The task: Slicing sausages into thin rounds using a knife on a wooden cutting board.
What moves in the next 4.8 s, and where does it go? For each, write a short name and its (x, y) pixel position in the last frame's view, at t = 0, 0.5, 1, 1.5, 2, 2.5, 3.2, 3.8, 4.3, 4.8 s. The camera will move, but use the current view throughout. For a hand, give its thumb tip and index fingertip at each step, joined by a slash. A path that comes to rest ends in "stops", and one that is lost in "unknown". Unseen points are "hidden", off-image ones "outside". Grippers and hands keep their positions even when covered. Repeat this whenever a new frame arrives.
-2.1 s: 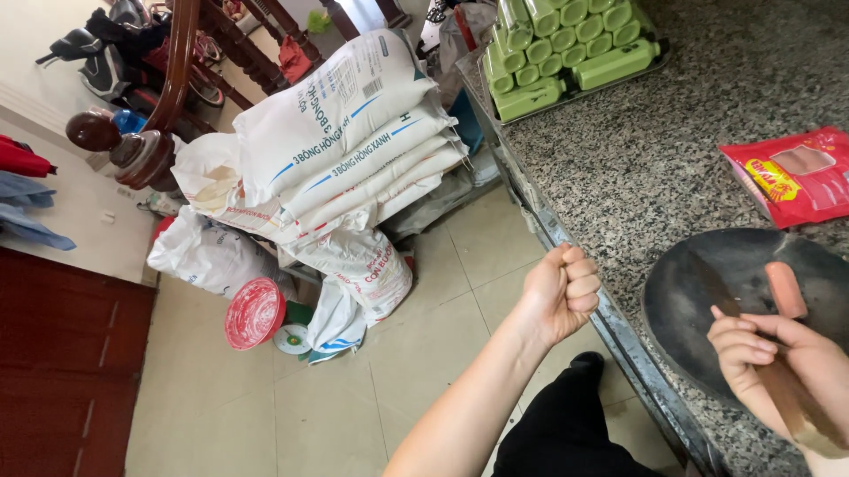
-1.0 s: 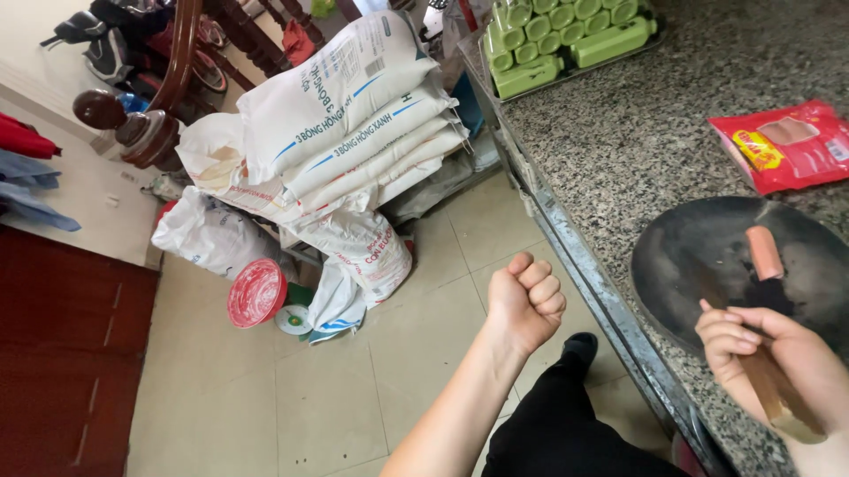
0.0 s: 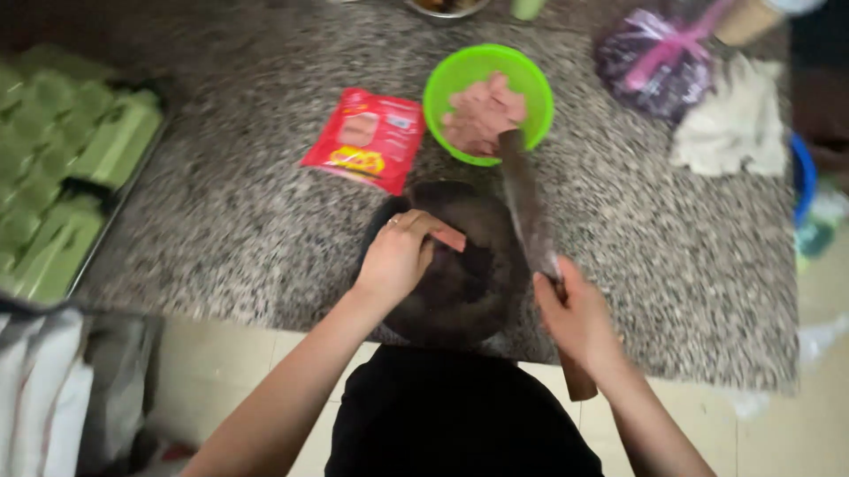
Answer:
long knife with wooden handle: (540, 252) (536, 267) (533, 257) (555, 282) (517, 291) (504, 286) (505, 286) (504, 283) (503, 273) (505, 285)
pink sausage: (444, 236) (459, 234) (487, 247) (502, 244) (495, 254) (497, 250) (502, 244) (506, 247) (509, 247) (506, 257)
left hand: (435, 249)/(448, 233) (454, 254)/(464, 237) (493, 251)/(482, 254) (506, 242)/(493, 249) (500, 255)/(492, 260) (494, 256)/(487, 257) (490, 256)/(480, 258) (489, 264)/(476, 263) stops
right hand: (540, 282)/(548, 266) (529, 321)/(537, 295) (515, 319)/(522, 302) (524, 354)/(541, 326) (509, 334)/(518, 303) (505, 347)/(515, 317) (506, 349)/(514, 318) (504, 339)/(510, 312) (508, 320)/(509, 299) (499, 332)/(506, 307)

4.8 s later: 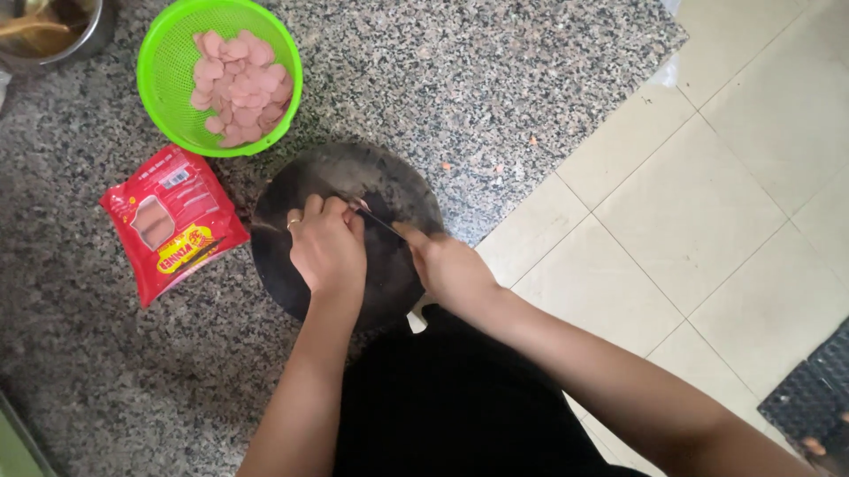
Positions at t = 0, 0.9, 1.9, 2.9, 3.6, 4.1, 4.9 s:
long knife with wooden handle: (378, 220) (388, 231) (385, 229) (378, 226) (379, 223) (385, 232) (356, 213)
right hand: (414, 255)/(398, 232) (436, 271)/(415, 244) (428, 262)/(410, 239) (424, 263)/(406, 239) (418, 256)/(402, 236) (434, 270)/(414, 244) (401, 241)/(382, 220)

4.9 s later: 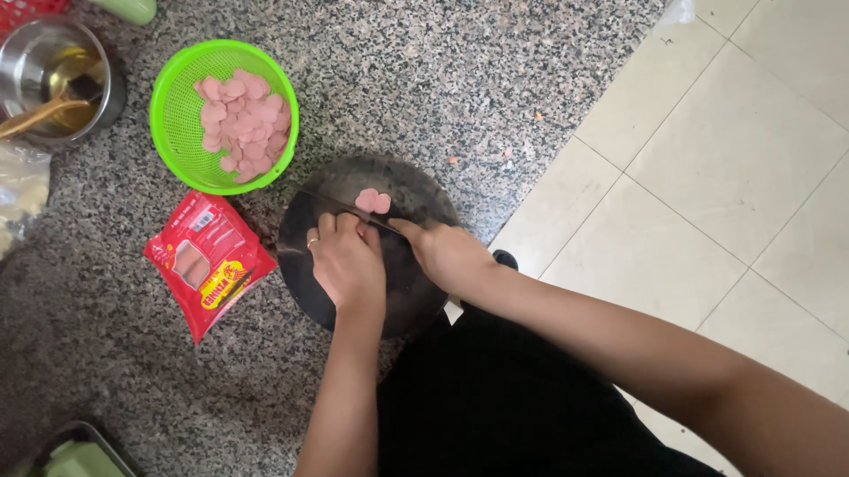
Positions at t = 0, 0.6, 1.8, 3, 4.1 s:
long knife with wooden handle: (371, 220) (398, 236) (404, 243) (369, 222) (375, 227)
right hand: (419, 241)/(399, 223) (450, 264)/(428, 241) (447, 261)/(444, 254) (401, 237)/(399, 228) (407, 241)/(404, 225)

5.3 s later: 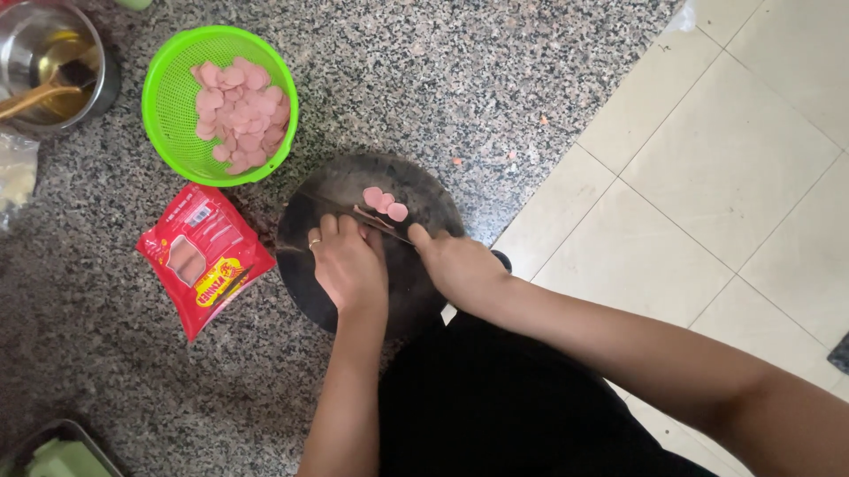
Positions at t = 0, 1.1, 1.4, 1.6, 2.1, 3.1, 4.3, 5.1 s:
long knife with wooden handle: (394, 233) (403, 240) (395, 237) (380, 229) (374, 224) (370, 224) (402, 239) (367, 222)
right hand: (429, 249)/(427, 242) (444, 259)/(441, 249) (435, 254)/(432, 248) (418, 243)/(412, 234) (401, 233)/(402, 226) (402, 236)/(401, 222) (440, 258)/(441, 251) (396, 236)/(395, 226)

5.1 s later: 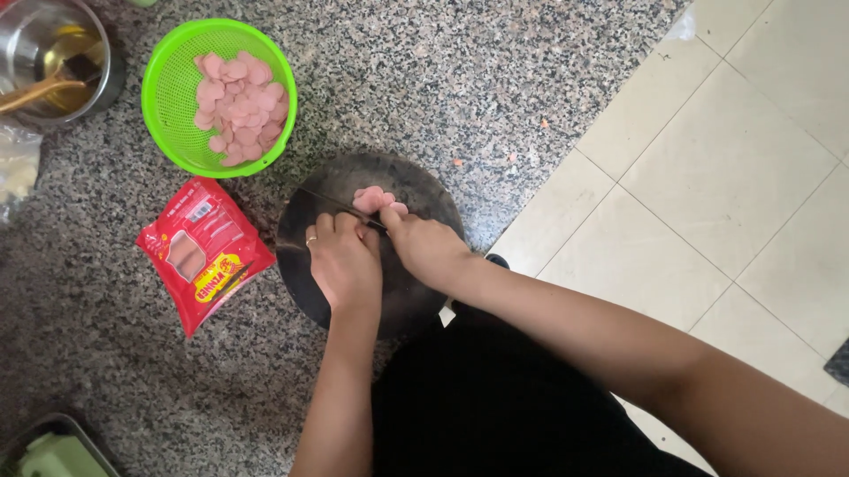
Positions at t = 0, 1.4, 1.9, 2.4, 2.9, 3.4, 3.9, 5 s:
long knife with wooden handle: (367, 217) (372, 223) (376, 226) (396, 226) (393, 241) (432, 193) (430, 182) (435, 185)
pink sausage: (361, 229) (362, 230) (362, 230) (360, 226) (362, 227) (352, 237) (341, 248) (341, 248)
small bunch of sausage slices: (377, 200) (377, 200) (377, 200) (377, 200) (377, 200) (391, 202) (408, 187) (234, 124)
left hand: (365, 233)/(357, 237) (365, 235)/(355, 238) (365, 235)/(356, 239) (361, 242)/(360, 234) (376, 236)/(362, 241) (384, 212)/(372, 210) (420, 205)/(406, 183) (262, 147)/(259, 126)
right hand: (396, 232)/(395, 222) (403, 235)/(403, 221) (401, 243)/(404, 222) (420, 248)/(431, 236) (433, 268)/(420, 237) (452, 214)/(457, 208) (447, 208)/(462, 199) (455, 211)/(466, 202)

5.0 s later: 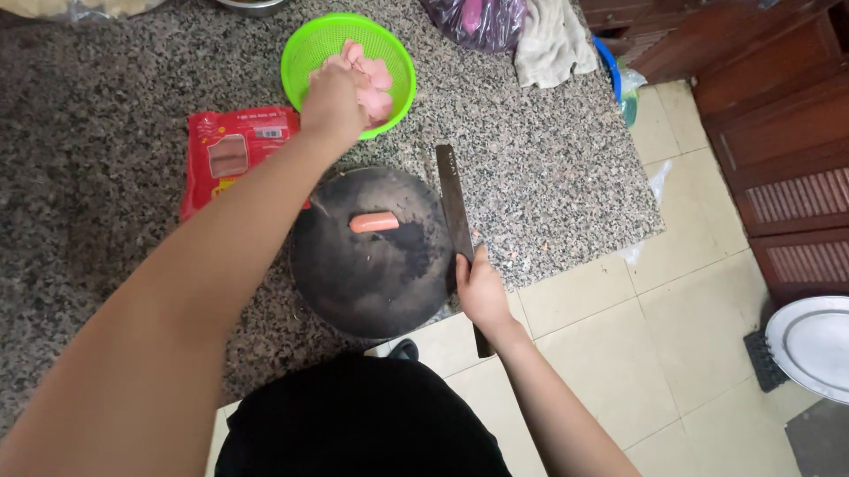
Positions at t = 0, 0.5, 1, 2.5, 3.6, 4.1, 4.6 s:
long knife with wooden handle: (459, 232) (459, 228) (420, 207) (403, 240) (390, 219) (404, 246) (396, 233)
pink sausage: (374, 223) (380, 218) (386, 210) (394, 215) stops
left hand: (356, 107)/(368, 92) (377, 224)/(377, 215) (391, 215)/(378, 218) (384, 223)/(375, 225) (384, 229)/(375, 229) (387, 219)/(375, 227) (380, 233)/(372, 229)
right hand: (462, 261)/(472, 261) (459, 258)/(470, 258) (430, 260)/(433, 236) (424, 288)/(420, 256) (408, 257)/(403, 233) (424, 293)/(419, 265) (414, 274)/(409, 249)

